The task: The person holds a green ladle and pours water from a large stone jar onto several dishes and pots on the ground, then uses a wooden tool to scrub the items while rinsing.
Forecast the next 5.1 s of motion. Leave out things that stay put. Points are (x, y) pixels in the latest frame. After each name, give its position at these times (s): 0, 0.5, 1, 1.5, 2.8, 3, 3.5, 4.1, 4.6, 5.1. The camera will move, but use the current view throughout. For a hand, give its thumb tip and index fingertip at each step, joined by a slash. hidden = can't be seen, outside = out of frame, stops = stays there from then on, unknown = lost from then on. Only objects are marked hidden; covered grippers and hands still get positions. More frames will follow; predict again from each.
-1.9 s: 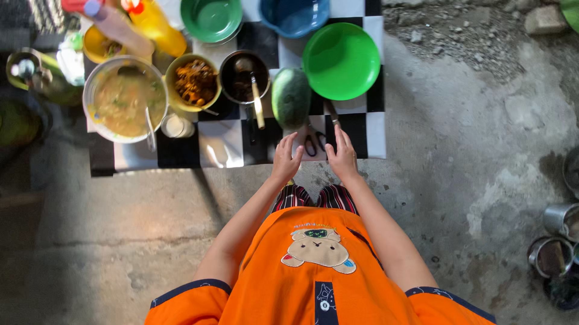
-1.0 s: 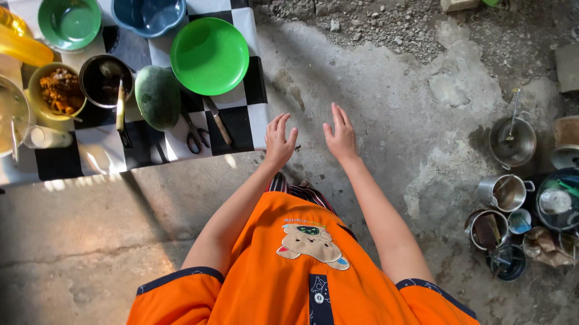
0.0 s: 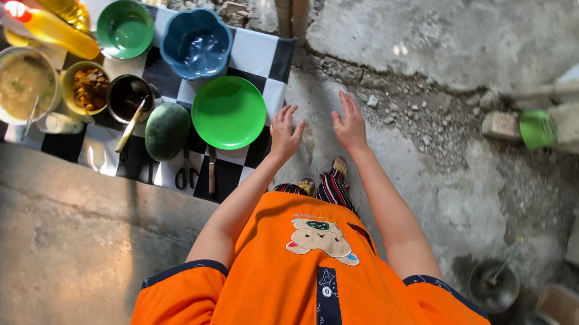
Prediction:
bright green plate: (229, 112) (229, 112) (229, 112) (229, 112) (225, 107) (228, 107) (242, 88) (249, 62) stops
blue scalloped bowl: (196, 44) (196, 44) (196, 44) (196, 44) (180, 28) stops
left hand: (302, 123)/(295, 107) (273, 82)/(257, 74) (233, 106)/(216, 106) (198, 111)/(182, 110) (212, 126)/(198, 130) (217, 129)/(201, 136) (232, 115)/(218, 120) (240, 96)/(227, 100) (212, 142)/(199, 147) (206, 172)/(187, 176)
right hand: (335, 113)/(342, 90) (303, 53)/(297, 33) (259, 44)/(246, 28) (236, 48)/(235, 21) (221, 32)/(227, 34) (233, 66)/(239, 68) (251, 54)/(246, 50) (259, 34)/(251, 19) (215, 80)/(203, 78) (197, 119)/(187, 120)

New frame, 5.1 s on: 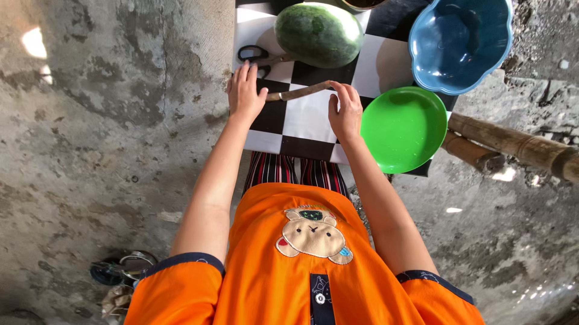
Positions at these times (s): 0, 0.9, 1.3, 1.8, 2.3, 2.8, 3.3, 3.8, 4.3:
black-handled scissors: (265, 61) (259, 71) (250, 86) (311, 65) (403, 56) outside outside outside outside
left hand: (265, 90)/(255, 64) (250, 79)/(246, 65) (237, 100)/(232, 86) (298, 90)/(292, 74) (381, 81)/(382, 68) (435, 41)/(435, 21) outside (440, 0)/outside (430, 10)/outside
right hand: (334, 96)/(332, 84) (320, 94)/(318, 83) (310, 98)/(310, 87) (308, 100)/(313, 82) (388, 90)/(415, 69) (504, 26)/outside outside outside outside

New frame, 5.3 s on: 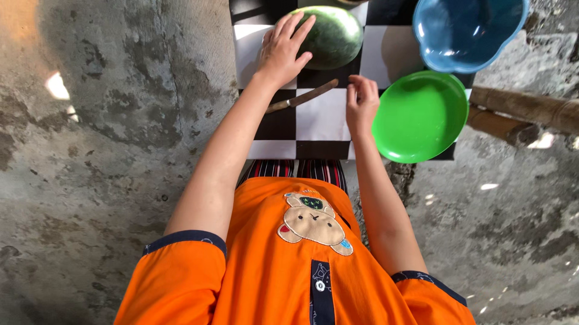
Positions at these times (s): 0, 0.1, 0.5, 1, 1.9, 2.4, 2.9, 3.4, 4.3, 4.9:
wooden-handled knife: (299, 99) (299, 99) (297, 98) (319, 102) (374, 57) (366, 53) (355, 96) (348, 108) (311, 164) (317, 177)
small green watermelon: (321, 37) (321, 37) (321, 37) (321, 37) (323, 41) (316, 54) (309, 93) (311, 100) (309, 127) (309, 127)
left hand: (309, 56)/(312, 16) (309, 57)/(313, 17) (308, 58)/(308, 21) (309, 57)/(305, 23) (300, 73)/(300, 17) (300, 85)/(292, 32) (295, 120)/(289, 74) (293, 105)/(290, 87) (313, 130)/(313, 130) (301, 117)/(305, 138)
right hand: (351, 87)/(352, 80) (329, 98)/(328, 94) (279, 108)/(282, 100) (301, 118)/(306, 116) (363, 57)/(369, 47) (354, 66)/(359, 53) (343, 104)/(350, 92) (345, 119)/(336, 113) (320, 165)/(312, 163) (329, 179)/(320, 177)

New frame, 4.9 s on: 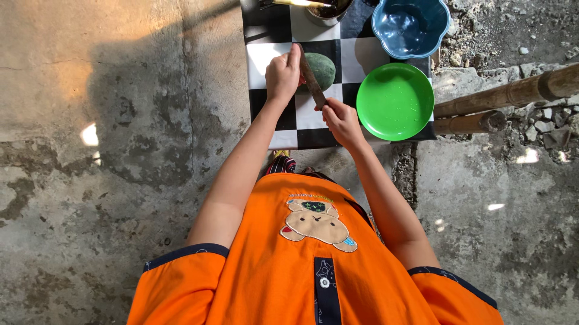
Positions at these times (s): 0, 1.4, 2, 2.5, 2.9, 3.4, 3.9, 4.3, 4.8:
wooden-handled knife: (313, 85) (308, 84) (327, 92) (331, 78) (323, 88) (316, 100) (302, 118) (261, 123) (144, 155)
left hand: (297, 45)/(301, 70) (298, 55)/(299, 58) (257, 34)/(283, 50) (334, 78)/(331, 83) (318, 57)/(315, 85) (297, 53)/(296, 84) (256, 73)/(283, 76) (185, 131)/(211, 111) (51, 240)/(85, 192)
right hand: (324, 106)/(317, 110) (318, 101)/(311, 103) (334, 102)/(319, 106) (334, 95)/(332, 104) (330, 101)/(329, 114) (323, 110)/(324, 125) (311, 130)/(311, 141) (265, 123)/(266, 136) (154, 159)/(159, 171)

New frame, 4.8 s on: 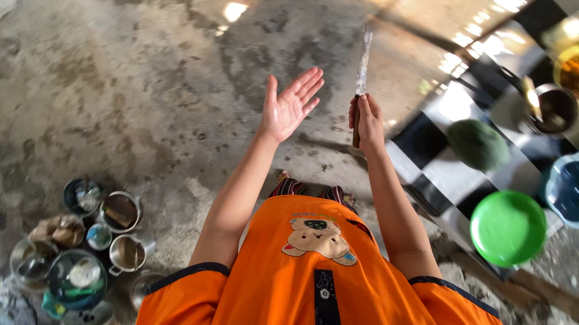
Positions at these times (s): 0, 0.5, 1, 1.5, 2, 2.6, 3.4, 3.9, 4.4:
wooden-handled knife: (361, 85) (229, 54) (120, 9) (26, 14) outside outside outside outside outside
left hand: (270, 75)/(315, 68) (133, 90)/(175, 63) (43, 72)/(71, 37) outside/(0, 51) outside outside outside outside outside
right hand: (364, 94)/(353, 105) (237, 63)/(236, 76) (132, 13)/(141, 30) (40, 14)/(53, 26) outside outside outside outside outside

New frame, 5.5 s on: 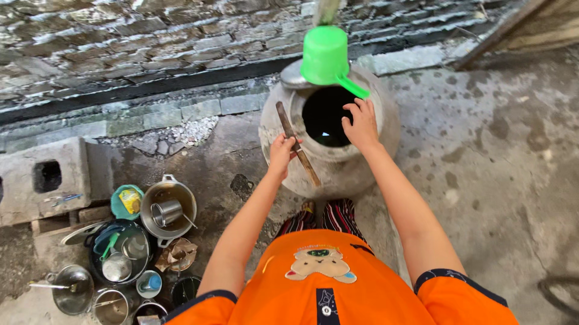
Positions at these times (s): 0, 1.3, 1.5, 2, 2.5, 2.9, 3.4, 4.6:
wooden-handled knife: (295, 143) (302, 136) (300, 139) (289, 133) (293, 116) (293, 116) (295, 121) (244, 195)
green plastic ladle: (326, 58) (365, 86) (353, 102) (333, 119) (340, 127) (332, 133) (323, 121) (248, 152)
left hand: (293, 137)/(295, 136) (297, 132)/(301, 130) (296, 134)/(301, 134) (285, 130)/(289, 129) (290, 114)/(292, 113) (290, 113)/(292, 112) (291, 116)/(294, 114) (236, 192)/(238, 187)
right hand: (345, 119)/(346, 107) (370, 134)/(373, 119) (362, 144)/(360, 133) (343, 134)/(347, 128) (344, 144)/(346, 142) (340, 142)/(342, 142) (346, 131)/(343, 132) (295, 141)/(295, 137)

